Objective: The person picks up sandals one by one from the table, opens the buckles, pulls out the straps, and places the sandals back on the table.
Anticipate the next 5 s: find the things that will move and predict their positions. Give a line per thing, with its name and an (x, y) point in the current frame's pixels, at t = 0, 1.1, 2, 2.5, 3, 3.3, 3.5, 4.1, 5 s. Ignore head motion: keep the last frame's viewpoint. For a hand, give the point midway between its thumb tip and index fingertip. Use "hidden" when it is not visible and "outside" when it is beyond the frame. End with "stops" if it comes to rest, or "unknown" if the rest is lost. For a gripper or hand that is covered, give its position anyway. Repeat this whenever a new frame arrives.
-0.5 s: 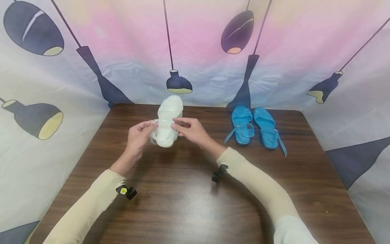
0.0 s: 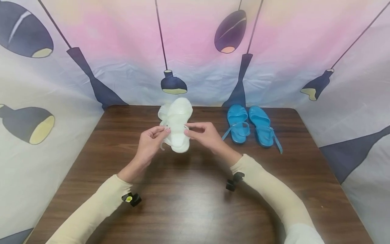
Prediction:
white sandal: (179, 125) (203, 148) (206, 155) stops
left hand: (164, 129) (192, 152) (195, 159) (192, 163) stops
right hand: (179, 129) (203, 154) (207, 161) (204, 154) (194, 159) (194, 161) stops

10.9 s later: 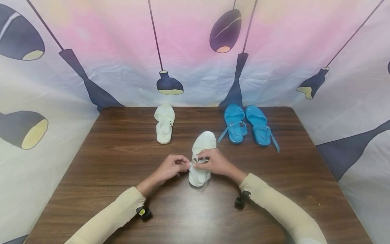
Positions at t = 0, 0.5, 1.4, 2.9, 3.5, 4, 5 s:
left hand: (184, 167) (185, 165) (186, 167) (186, 158) (173, 157) (173, 169) (191, 162)

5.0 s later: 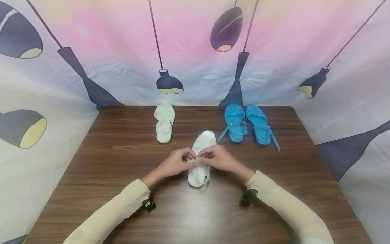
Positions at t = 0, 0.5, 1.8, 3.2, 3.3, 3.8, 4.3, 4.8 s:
right hand: (193, 159) (194, 161) (192, 159) (200, 158) (202, 158) (193, 157) (194, 162) (198, 159)

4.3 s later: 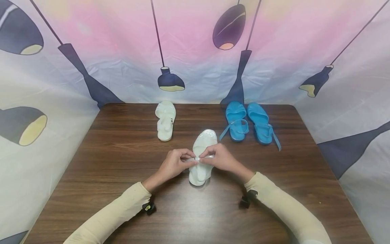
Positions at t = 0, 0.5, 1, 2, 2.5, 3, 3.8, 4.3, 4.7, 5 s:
white sandal: (202, 158) (202, 158) (203, 158) (202, 159) (202, 159) (203, 159) (203, 159) (202, 160) (200, 154) (197, 149)
right hand: (195, 160) (199, 157) (206, 155) (197, 145) (202, 142) (208, 162) (203, 169) (202, 169) (201, 162) (199, 157)

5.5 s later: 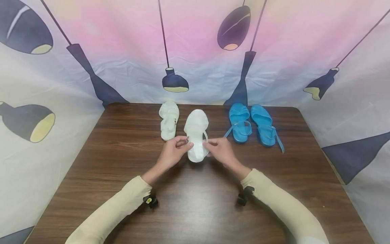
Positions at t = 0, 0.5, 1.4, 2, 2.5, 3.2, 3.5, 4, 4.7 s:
white sandal: (196, 136) (194, 126) (189, 118) stops
left hand: (186, 141) (185, 129) (179, 122) (176, 133) (178, 138) (196, 132) (208, 123) (221, 122) (232, 123)
right hand: (198, 143) (196, 132) (191, 122) (190, 125) (189, 125) (213, 119) (234, 116) (243, 119) (243, 122)

